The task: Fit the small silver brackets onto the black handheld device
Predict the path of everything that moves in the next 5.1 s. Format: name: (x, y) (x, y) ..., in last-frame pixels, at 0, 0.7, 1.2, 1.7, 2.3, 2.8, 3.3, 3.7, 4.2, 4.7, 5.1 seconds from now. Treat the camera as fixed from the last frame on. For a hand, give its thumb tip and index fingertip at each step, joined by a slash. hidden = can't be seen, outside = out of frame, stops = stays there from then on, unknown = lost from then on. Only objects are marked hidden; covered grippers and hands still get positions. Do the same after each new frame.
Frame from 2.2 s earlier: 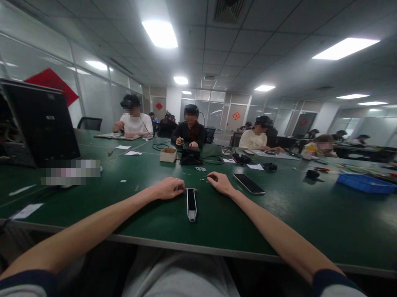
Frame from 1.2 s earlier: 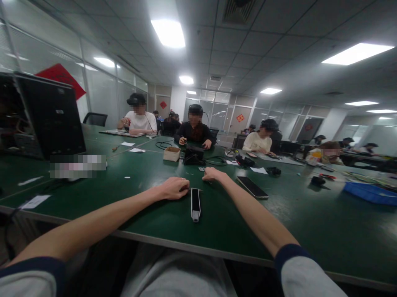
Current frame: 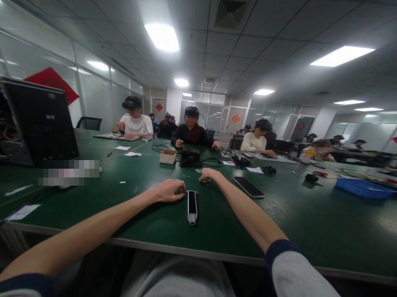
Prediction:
left hand: (184, 195)/(184, 192) (185, 197)/(184, 192) (186, 197)/(184, 192) (185, 195)/(183, 189) (194, 185)/(196, 183) (193, 184)/(194, 184) (178, 192)/(178, 192) (184, 193)/(184, 191) (186, 192)/(184, 192) (187, 193)/(185, 192) (189, 195)/(187, 191)
right hand: (201, 183)/(204, 181) (201, 183)/(201, 178) (198, 184)/(199, 176) (199, 183)/(200, 181) (198, 184)/(200, 183) (198, 183)/(199, 183) (200, 189)/(199, 190) (200, 194)/(199, 195) (200, 194)/(199, 195) (199, 195)/(199, 196) (200, 171)/(203, 171)

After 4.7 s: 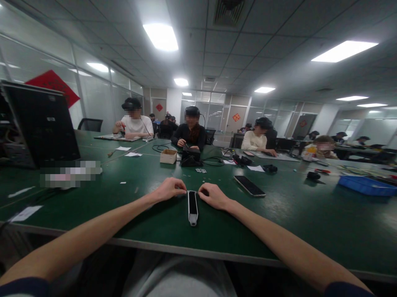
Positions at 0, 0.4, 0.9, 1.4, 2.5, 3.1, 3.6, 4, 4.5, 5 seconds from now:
small silver bracket: (198, 170) (198, 170) (191, 164) (182, 182) (174, 192) (178, 194) (180, 191) (181, 192) stops
small silver bracket: (203, 171) (202, 171) (194, 165) (194, 180) (208, 194) (206, 193) (202, 192) stops
left hand: (187, 193)/(185, 192) (189, 194)/(188, 191) (184, 179)/(182, 175) (186, 181)/(182, 179) (179, 190)/(178, 187) (182, 191)/(183, 189) (185, 194)/(185, 191) (185, 194)/(187, 192) (186, 193)/(188, 193) (185, 193)/(185, 192)
right hand: (200, 195)/(199, 195) (200, 170)/(204, 171) (194, 166)/(196, 165) (197, 180)/(196, 181) (237, 182)/(247, 178) (204, 195)/(202, 192) (202, 194)/(199, 194) (202, 194)/(198, 193) (200, 194)/(197, 193) (215, 177)/(212, 177)

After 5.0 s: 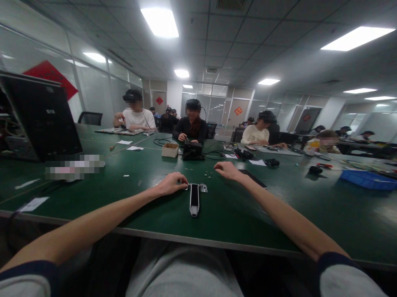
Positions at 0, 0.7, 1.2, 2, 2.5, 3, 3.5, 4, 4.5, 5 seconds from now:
left hand: (187, 186)/(187, 185) (187, 186)/(187, 186) (186, 186)/(187, 186) (187, 186)/(187, 186) (187, 186)/(187, 186) (186, 186)/(187, 186) (187, 186)/(187, 186) (189, 186)/(188, 185) (192, 178)/(191, 178) (193, 183)/(193, 183)
right hand: (217, 171)/(214, 170) (208, 172)/(206, 173) (205, 180)/(204, 180) (204, 187)/(202, 186) (203, 187)/(201, 185) (201, 187)/(200, 185) (214, 170)/(211, 168) (213, 173)/(211, 173) (193, 180)/(192, 180) (195, 185)/(194, 184)

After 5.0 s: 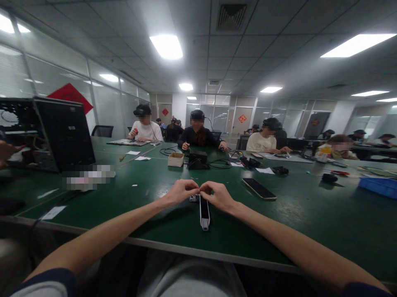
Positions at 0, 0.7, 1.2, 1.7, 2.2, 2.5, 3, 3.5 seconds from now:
right hand: (201, 194)/(200, 193) (251, 177)/(253, 179) (267, 190)/(262, 185) (259, 180)/(256, 176) (206, 196)/(206, 196) (210, 197)/(207, 196) stops

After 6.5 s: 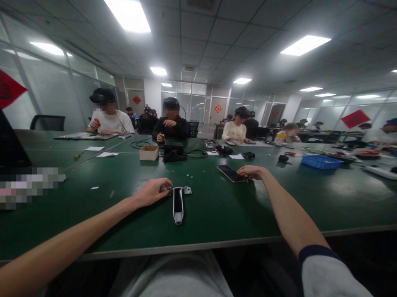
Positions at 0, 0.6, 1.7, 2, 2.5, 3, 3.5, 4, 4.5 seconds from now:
right hand: (238, 173)/(237, 174) (194, 175)/(193, 173) (195, 177)/(192, 174) (193, 178)/(190, 177) (194, 183)/(192, 182) (189, 189)/(187, 189) (188, 189)/(185, 189) stops

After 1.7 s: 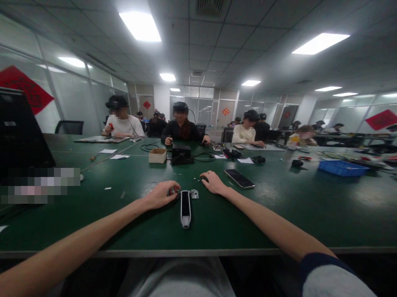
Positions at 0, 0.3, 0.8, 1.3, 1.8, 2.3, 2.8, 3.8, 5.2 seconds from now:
right hand: (203, 180)/(200, 177) (201, 182)/(198, 181) (202, 187)/(200, 186) (197, 193)/(194, 193) stops

